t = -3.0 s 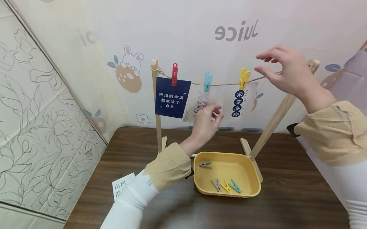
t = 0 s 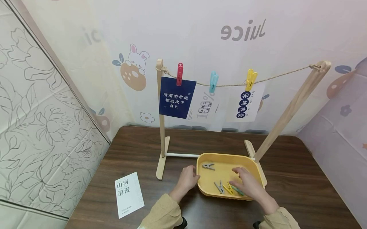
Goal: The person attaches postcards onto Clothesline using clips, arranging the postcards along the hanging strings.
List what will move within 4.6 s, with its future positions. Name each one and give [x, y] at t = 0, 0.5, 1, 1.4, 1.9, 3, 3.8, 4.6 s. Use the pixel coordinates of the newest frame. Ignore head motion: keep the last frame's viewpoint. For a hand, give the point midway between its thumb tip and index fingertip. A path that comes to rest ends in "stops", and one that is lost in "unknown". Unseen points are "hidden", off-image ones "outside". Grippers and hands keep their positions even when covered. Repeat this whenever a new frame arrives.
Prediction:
light blue clothes clip: [239, 190] [238, 187] [237, 183] hidden hidden [236, 186] [236, 181] [239, 180]
left hand: [203, 174] [204, 175] [204, 175] [204, 175] [204, 175] [202, 176] [171, 181] [136, 189]
right hand: [237, 177] [238, 182] [237, 185] [236, 188] [237, 190] [239, 182] [242, 180] [245, 180]

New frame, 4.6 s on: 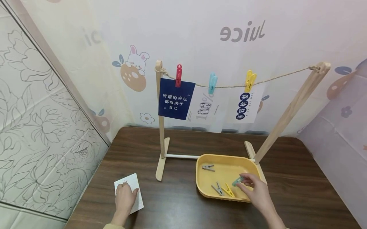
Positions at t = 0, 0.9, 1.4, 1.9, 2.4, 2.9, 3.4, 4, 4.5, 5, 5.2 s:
white postcard with black Chinese characters 山河浪漫: [129, 195] [129, 195] [128, 197] [128, 198] [129, 197] [128, 197] [130, 193] [139, 184] [154, 176] [172, 174] [180, 172]
light blue clothes clip: [238, 181] [239, 183] [239, 184] [239, 184] [241, 185] [242, 183] [244, 173] [252, 161] [262, 150] [274, 137] [276, 132]
left hand: [136, 190] [130, 194] [129, 197] [129, 197] [127, 197] [126, 196] [126, 189] [135, 180] [150, 174] [168, 174] [176, 173]
right hand: [245, 181] [247, 183] [247, 184] [247, 184] [249, 185] [250, 183] [253, 174] [262, 163] [272, 152] [281, 135] [283, 129]

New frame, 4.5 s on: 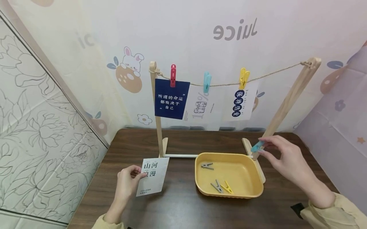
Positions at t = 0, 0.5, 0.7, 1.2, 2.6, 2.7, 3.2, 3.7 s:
white postcard with black Chinese characters 山河浪漫: [153, 176] [170, 173] [178, 171] [195, 168] [241, 134] [244, 131] [255, 122] [266, 111]
light blue clothes clip: [258, 146] [268, 133] [270, 128] [275, 116] [290, 82] [290, 80] [292, 74] [297, 64]
left hand: [149, 175] [167, 174] [174, 173] [191, 167] [237, 132] [239, 130] [251, 120] [260, 112]
right hand: [267, 148] [275, 131] [276, 125] [280, 114] [301, 82] [302, 79] [306, 72] [311, 60]

